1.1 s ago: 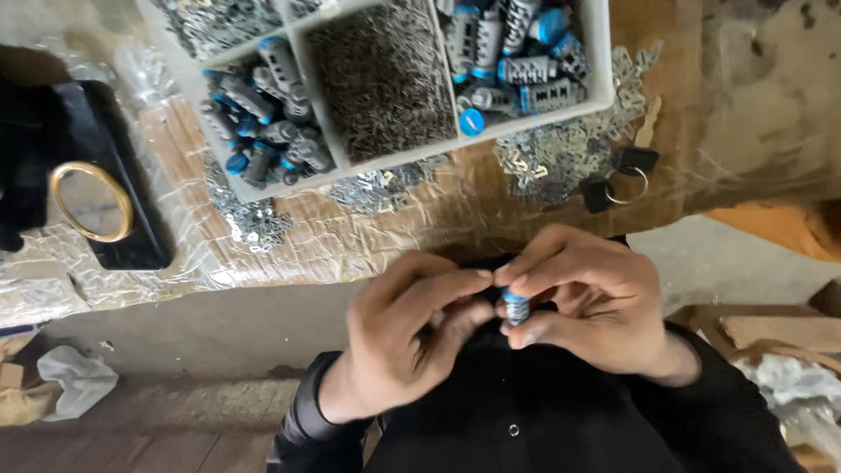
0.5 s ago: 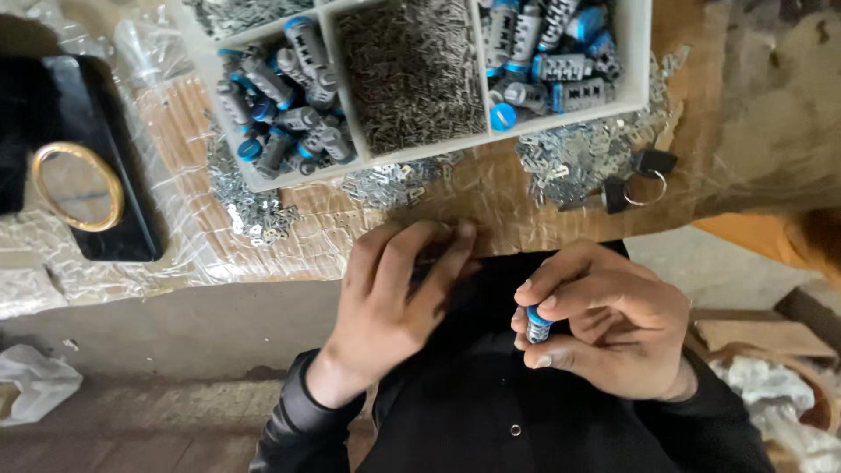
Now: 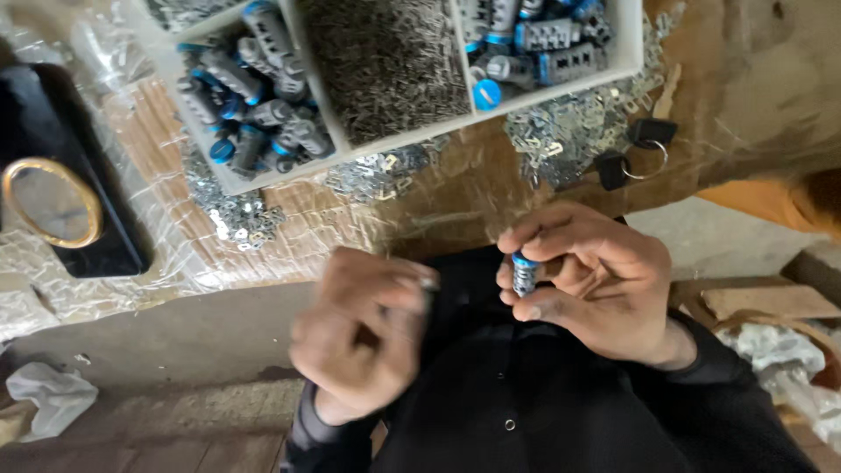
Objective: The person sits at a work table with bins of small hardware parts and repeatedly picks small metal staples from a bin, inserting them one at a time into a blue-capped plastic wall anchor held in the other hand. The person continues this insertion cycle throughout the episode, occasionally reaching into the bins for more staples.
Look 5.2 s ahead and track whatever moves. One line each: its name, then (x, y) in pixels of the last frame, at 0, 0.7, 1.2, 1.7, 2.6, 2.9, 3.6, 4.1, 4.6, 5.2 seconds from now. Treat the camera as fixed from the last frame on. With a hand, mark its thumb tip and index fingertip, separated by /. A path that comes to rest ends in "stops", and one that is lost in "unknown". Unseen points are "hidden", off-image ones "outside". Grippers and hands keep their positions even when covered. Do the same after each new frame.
blue-capped grey slotted cylinder: (524, 273) (518, 282) (550, 301) (498, 286) (625, 245) (610, 191) outside outside (476, 44) (468, 42)
long thin metal tool: hidden hidden hidden hidden (511, 335) (457, 333) outside hidden hidden hidden
left hand: (419, 283)/(418, 280) (483, 258)/(470, 219) (464, 250)/(453, 218) (468, 310)/(470, 304) (483, 276)/(447, 241) (467, 339)/(439, 332) (384, 25)/(377, 26) (427, 41)/(397, 27) (424, 47)/(373, 0) (408, 64)/(366, 40)
right hand: (525, 305)/(530, 247) (515, 312)/(516, 259) (547, 317)/(551, 268) (498, 312)/(496, 265) (622, 246)/(622, 230) (487, 322)/(469, 289) outside outside (474, 71)/outside (480, 59)/outside

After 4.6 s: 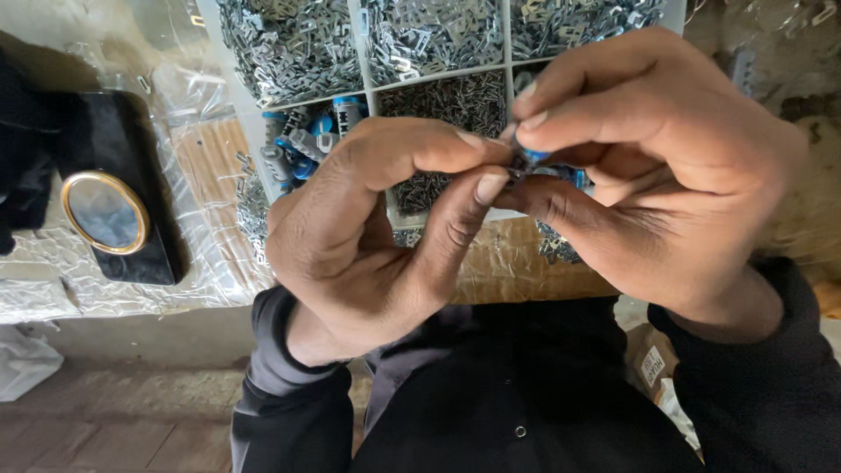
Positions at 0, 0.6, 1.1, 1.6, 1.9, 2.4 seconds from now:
left hand: (489, 171)/(459, 140) (472, 177)/(444, 162) (478, 172)/(436, 154) (475, 175)/(432, 154) (479, 171)/(435, 144) (503, 161)/(452, 129)
right hand: (519, 177)/(541, 118) (526, 169)/(532, 112) (522, 174)/(545, 124) (524, 166)/(548, 112) (524, 162)/(541, 111) (519, 149)/(539, 102)

